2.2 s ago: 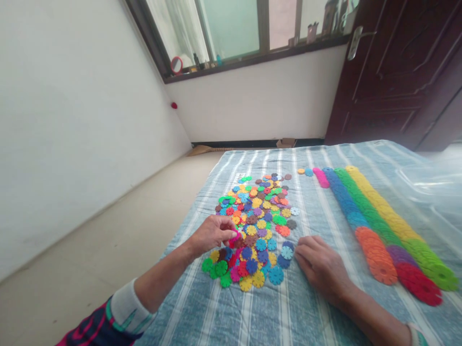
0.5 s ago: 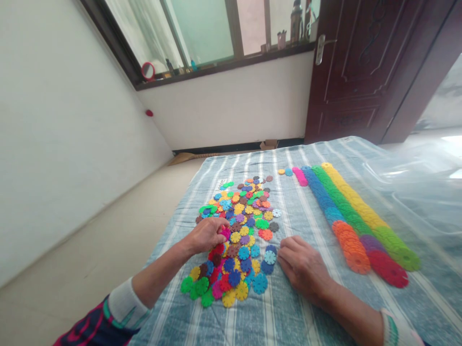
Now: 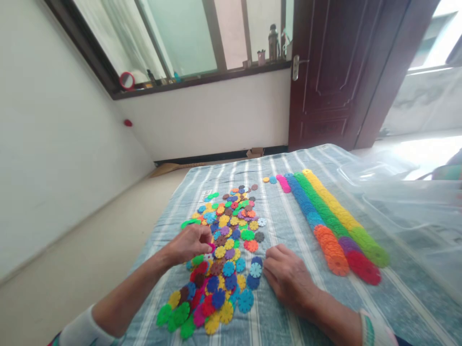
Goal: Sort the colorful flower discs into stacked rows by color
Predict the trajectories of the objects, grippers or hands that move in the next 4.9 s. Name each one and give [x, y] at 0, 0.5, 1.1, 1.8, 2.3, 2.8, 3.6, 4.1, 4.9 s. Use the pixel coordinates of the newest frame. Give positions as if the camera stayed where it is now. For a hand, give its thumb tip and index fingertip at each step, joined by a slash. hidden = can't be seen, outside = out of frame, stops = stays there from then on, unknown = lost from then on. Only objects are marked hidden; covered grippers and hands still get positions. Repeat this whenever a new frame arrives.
pink flower disc: [212, 247] [285, 188] [287, 191] [287, 191] [287, 191] [287, 191] [287, 191] hidden hidden
pink flower disc: hidden hidden hidden hidden hidden [248, 202] [246, 193] [288, 189] [288, 194]
left hand: [213, 247]/[207, 247] [283, 193]/[283, 192] [265, 195]/[267, 196] [215, 222]/[222, 220] [226, 207]/[229, 206] [247, 207]/[250, 205] [245, 195]/[244, 199] [282, 190]/[283, 194] [240, 204]/[241, 205]

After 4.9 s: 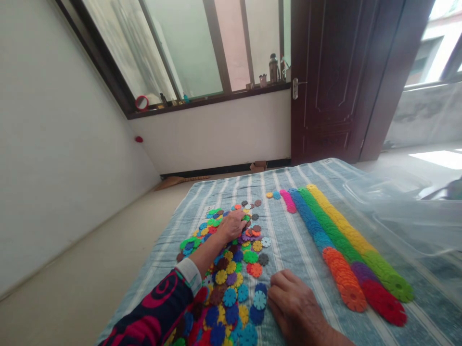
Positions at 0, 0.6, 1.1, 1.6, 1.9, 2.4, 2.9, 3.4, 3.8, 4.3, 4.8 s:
left hand: [244, 222]/[245, 222] [238, 232]/[242, 232] [244, 239]/[247, 238] unknown
right hand: [272, 294]/[274, 310] [272, 296]/[275, 312] [272, 296]/[276, 312] [273, 297]/[276, 314] [273, 299]/[278, 315] [274, 301]/[278, 316] stops

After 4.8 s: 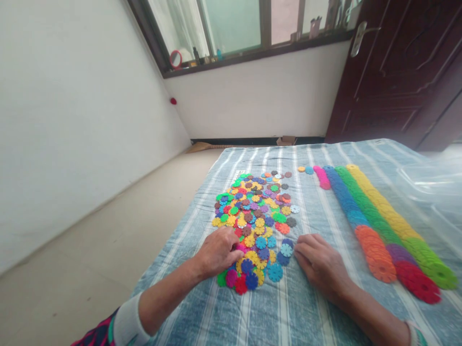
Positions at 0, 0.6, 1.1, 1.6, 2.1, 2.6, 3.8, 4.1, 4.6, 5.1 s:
pink flower disc: [240, 248] [246, 225] [247, 224] [246, 226] [255, 211] [324, 183] [327, 186] stops
left hand: [239, 252]/[233, 253] [246, 219]/[243, 222] [246, 223]/[246, 227] [243, 226]/[245, 228] [256, 212]/[251, 213] [318, 185]/[320, 185] [278, 183]/[279, 185] [238, 208]/[241, 213] [243, 210]/[246, 205] [245, 204]/[244, 211]

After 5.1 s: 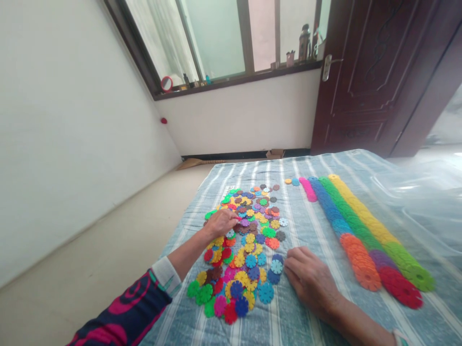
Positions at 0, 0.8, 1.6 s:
pink flower disc: [239, 221] [306, 196] [310, 196]
left hand: [237, 222]/[235, 229] [306, 200]/[304, 205] [308, 197]/[305, 197]

